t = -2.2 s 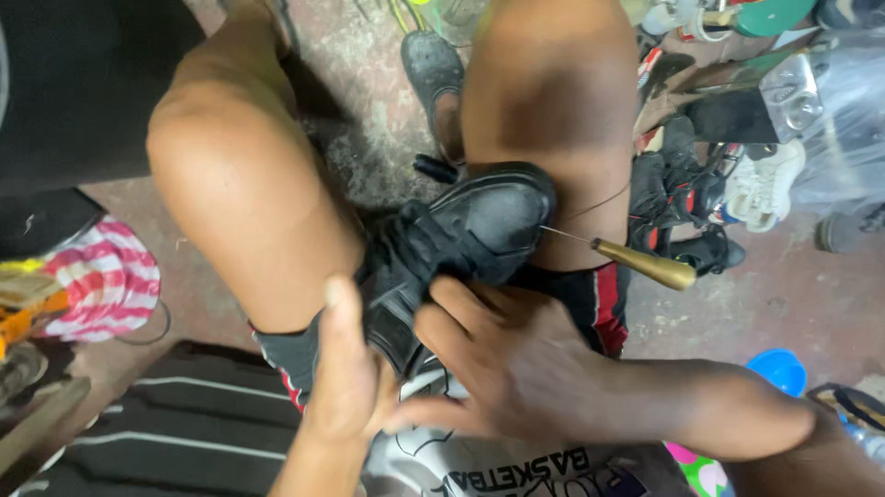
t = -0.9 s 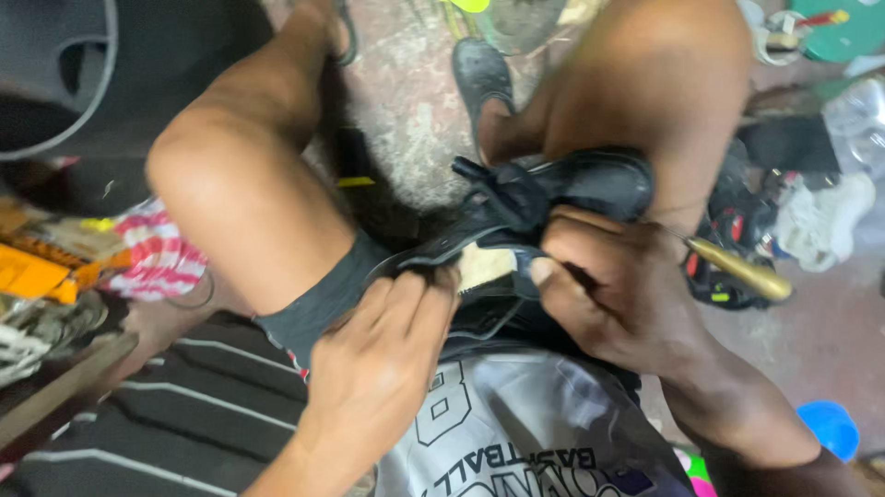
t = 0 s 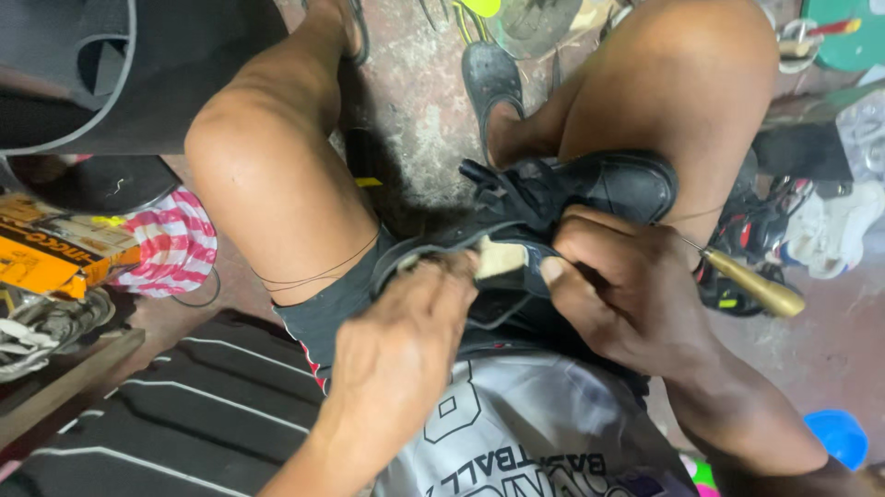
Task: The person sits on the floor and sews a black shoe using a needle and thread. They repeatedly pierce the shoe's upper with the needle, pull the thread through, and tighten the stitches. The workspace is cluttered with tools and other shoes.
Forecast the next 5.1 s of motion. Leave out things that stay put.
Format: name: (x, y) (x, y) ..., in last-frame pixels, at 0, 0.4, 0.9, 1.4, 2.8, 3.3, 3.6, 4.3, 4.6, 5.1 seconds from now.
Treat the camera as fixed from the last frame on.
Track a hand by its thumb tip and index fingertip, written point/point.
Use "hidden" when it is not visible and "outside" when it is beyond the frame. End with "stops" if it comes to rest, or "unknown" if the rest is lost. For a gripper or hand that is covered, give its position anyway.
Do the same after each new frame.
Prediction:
black lace-up shoe: (526, 221) (522, 217) (495, 218) (476, 234) (459, 235) (460, 230) (455, 216) (457, 229) (454, 238) (455, 242)
wooden-handled stitching awl: (740, 276) (740, 276) (740, 276) (670, 208) (603, 197) (599, 196) (595, 190) (606, 202) (628, 202) (634, 223)
black sewing thread: (696, 214) (693, 212) (644, 221) (634, 208) hidden hidden hidden hidden (595, 211) (601, 226)
left hand: (462, 305)/(462, 267) (438, 317)/(425, 311) (422, 304)/(404, 318) (470, 264)/(477, 226) (453, 262)/(464, 224) (454, 262)/(468, 248) (442, 243)/(457, 224) (455, 240)/(464, 196) (441, 250)/(451, 214) (331, 305)/(317, 287)
right hand: (549, 263)/(576, 275) (527, 271)/(546, 279) (476, 315)/(488, 302) (617, 290)/(651, 215) (639, 233)/(619, 211) (623, 214)/(622, 209) (606, 228)/(609, 202) (587, 222)/(630, 216) (591, 225)/(659, 215) (624, 244)/(692, 229)

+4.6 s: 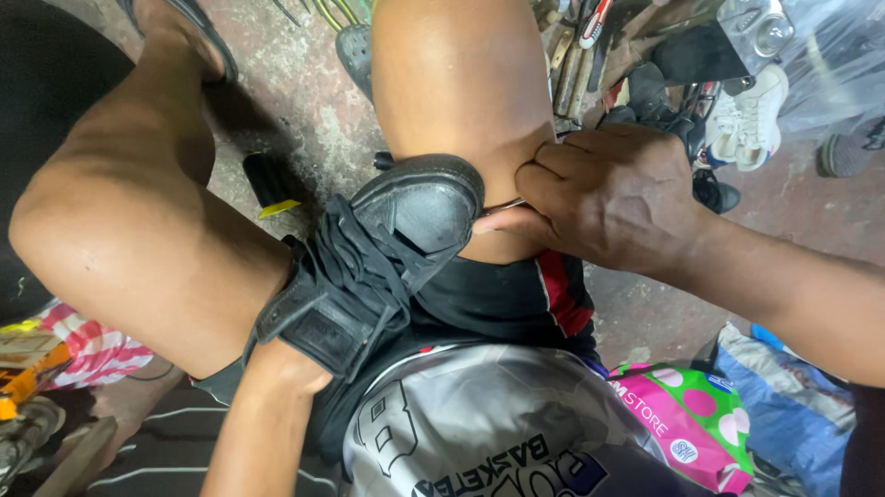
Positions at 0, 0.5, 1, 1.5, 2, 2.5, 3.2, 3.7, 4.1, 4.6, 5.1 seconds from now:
black lace-up shoe: (373, 262) (375, 266) (358, 249) (356, 239) (383, 248) (348, 259) (369, 264) (379, 257) (382, 259) (391, 252) (378, 253)
wooden-handled stitching awl: (509, 204) (515, 228) (521, 251) hidden hidden hidden (573, 227) (547, 219) (545, 213) (548, 216) (542, 205)
black sewing thread: (501, 206) (513, 217) (524, 216) (531, 237) (537, 257) (504, 254) (501, 227) (515, 225) (515, 213) (250, 307) (240, 318)
left hand: (365, 276)/(370, 234) (251, 373)/(231, 358) (493, 249)/(499, 225) (478, 267)/(496, 183) (540, 290)/(498, 180) (520, 299)/(478, 168) (237, 384)/(249, 350) (315, 361)/(291, 392) (188, 404)/(180, 421) (335, 345)/(314, 331) (91, 418)/(124, 462)
right hand: (493, 226)/(558, 200) (532, 237)/(594, 206) (522, 273)/(560, 227) (551, 260)/(561, 247) (534, 195)/(528, 164) (585, 214)/(567, 178) (569, 205)/(554, 155) (455, 237)/(494, 168) (459, 242)/(499, 171) (468, 237)/(510, 169) (463, 235)/(497, 164)

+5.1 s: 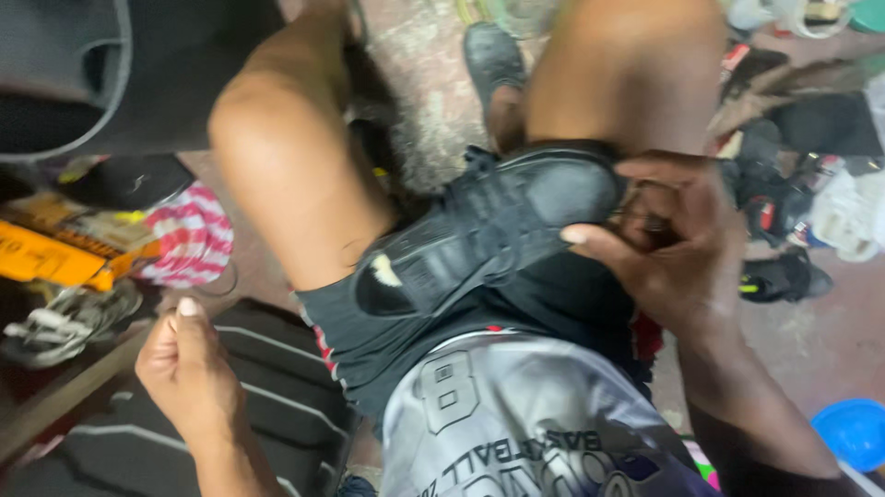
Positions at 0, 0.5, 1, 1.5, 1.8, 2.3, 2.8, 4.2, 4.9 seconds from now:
black lace-up shoe: (484, 228) (504, 227) (507, 232) (507, 226) (517, 232) (473, 230) (473, 231) (484, 229) (489, 232)
wooden-handled stitching awl: (653, 221) (679, 220) (672, 223) (676, 221) (688, 240) hidden hidden (780, 183) (613, 213)
black sewing thread: (348, 254) (654, 207) (660, 205) (657, 207) (637, 217) (607, 234) (613, 234) (640, 179) (640, 179)
left hand: (188, 310)/(203, 358) (405, 277)/(376, 241) (296, 328)/(305, 342) (417, 318)/(419, 287) (437, 298)/(423, 298) (407, 269)/(393, 283) (409, 294)/(408, 274) (390, 140)/(481, 165) (387, 156)/(490, 177)
right hand: (572, 230)/(630, 169) (599, 225)/(654, 174) (593, 225)/(651, 165) (594, 216)/(650, 170) (598, 235)/(665, 175) (601, 288)/(665, 181) (687, 232)/(687, 241) (839, 149)/(785, 153) (656, 244)/(641, 209)

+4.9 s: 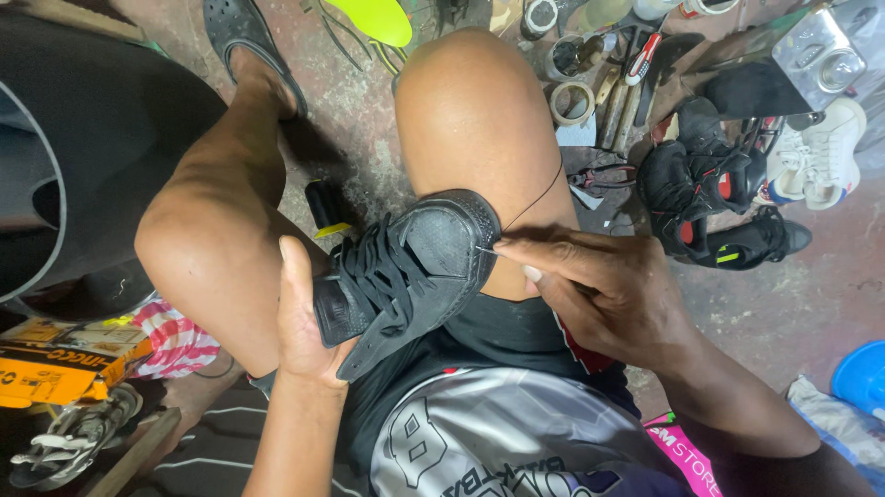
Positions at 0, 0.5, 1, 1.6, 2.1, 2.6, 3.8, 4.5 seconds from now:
black lace-up shoe: (404, 279) (396, 270) (382, 269) (383, 271) (378, 273) (379, 276) (371, 296) (374, 285)
wooden-handled stitching awl: (489, 250) (483, 249) (473, 252) (467, 248) (467, 244) (457, 250) (560, 314) (560, 314)
black sewing thread: (536, 199) (536, 199) (536, 199) (536, 199) (536, 199) (536, 199) (536, 199) (559, 224)
left hand: (280, 238)/(393, 229) (334, 296)/(384, 245) (355, 324)/(393, 241) (398, 322)/(421, 274) (389, 320)/(409, 260) (357, 313)/(390, 245) (222, 422)/(214, 417) (331, 425)/(325, 421)
right hand: (532, 271)/(509, 243) (540, 285)/(498, 244) (510, 305)/(482, 257) (504, 278)/(475, 247) (481, 259)/(483, 245) (478, 257)/(481, 255) (362, 352)/(376, 342) (367, 351)/(380, 341)

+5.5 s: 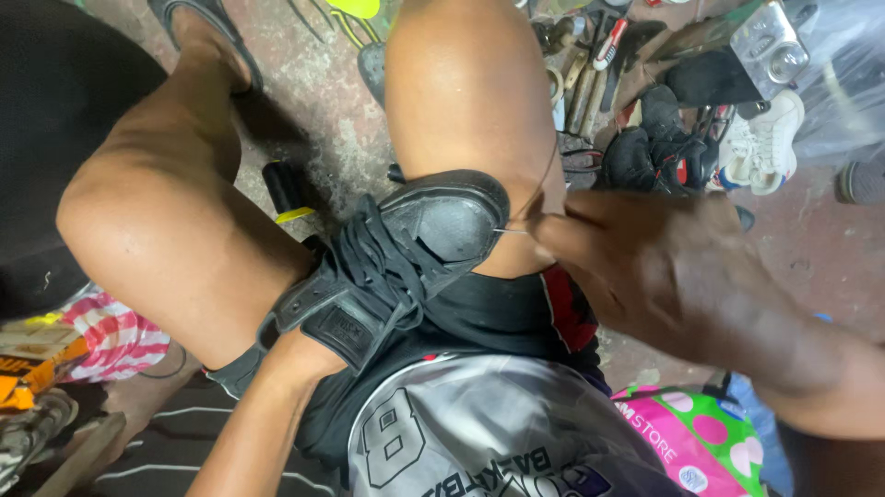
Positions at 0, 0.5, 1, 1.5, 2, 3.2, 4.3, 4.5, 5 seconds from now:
black lace-up shoe: (390, 265) (387, 262) (389, 269) (390, 263) (384, 257) (380, 270) (375, 247) (342, 267) (368, 259)
wooden-handled stitching awl: (517, 232) (497, 223) (494, 225) (489, 224) (483, 217) (518, 215) (535, 260) hidden hidden
black sewing thread: (542, 179) (550, 156) (555, 159) hidden hidden (530, 184) (541, 189) (528, 222) (540, 238)
left hand: (397, 284)/(382, 222) (378, 271)/(378, 231) (385, 296)/(394, 272) (383, 295)/(396, 283) (372, 275)/(395, 267) (378, 285)/(378, 237) (494, 243)/(491, 231) (462, 233)/(461, 200) (524, 276)/(540, 180)
right hand: (569, 255)/(559, 235) (578, 229)/(548, 226) (554, 228)/(528, 219) (565, 228)/(527, 219) (542, 212)/(522, 214) (505, 232)/(569, 215) (529, 307)/(551, 242) (515, 240)/(528, 201) (528, 254)/(539, 230)

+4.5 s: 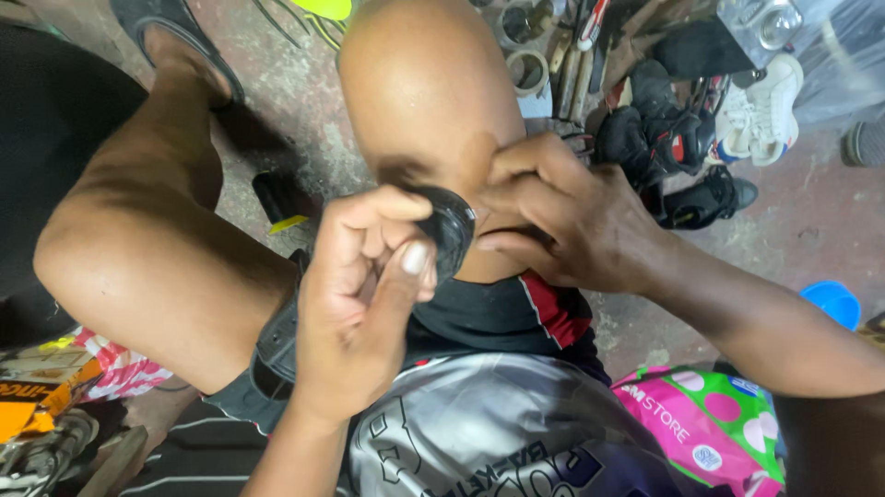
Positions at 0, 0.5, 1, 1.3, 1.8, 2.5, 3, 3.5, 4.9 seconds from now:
black lace-up shoe: (304, 297) (335, 283) (328, 294) (317, 299) (366, 289) (353, 300) (367, 288) (364, 287) (353, 286)
wooden-handled stitching awl: hidden hidden hidden hidden (566, 236) (504, 240) (519, 227) (515, 253) (486, 240)
black sewing thread: (495, 229) (522, 237) (539, 242) (527, 239) (503, 242) (487, 232) (497, 223) (482, 248) (519, 168)
left hand: (423, 250)/(419, 217) (498, 282)/(490, 193) (511, 296)/(466, 193) (513, 296)/(460, 183) (291, 391)/(301, 367) (189, 430)/(193, 483) (300, 410)/(295, 387) (305, 359)/(293, 366) (323, 388)/(317, 344)
right hand: (488, 246)/(497, 206) (506, 257)/(515, 232) (738, 117)/(748, 99) (709, 150)/(707, 115) (568, 220)/(532, 191) (432, 268)/(458, 200) (451, 265)/(480, 193) (481, 305)/(487, 183) (438, 231)/(456, 248)

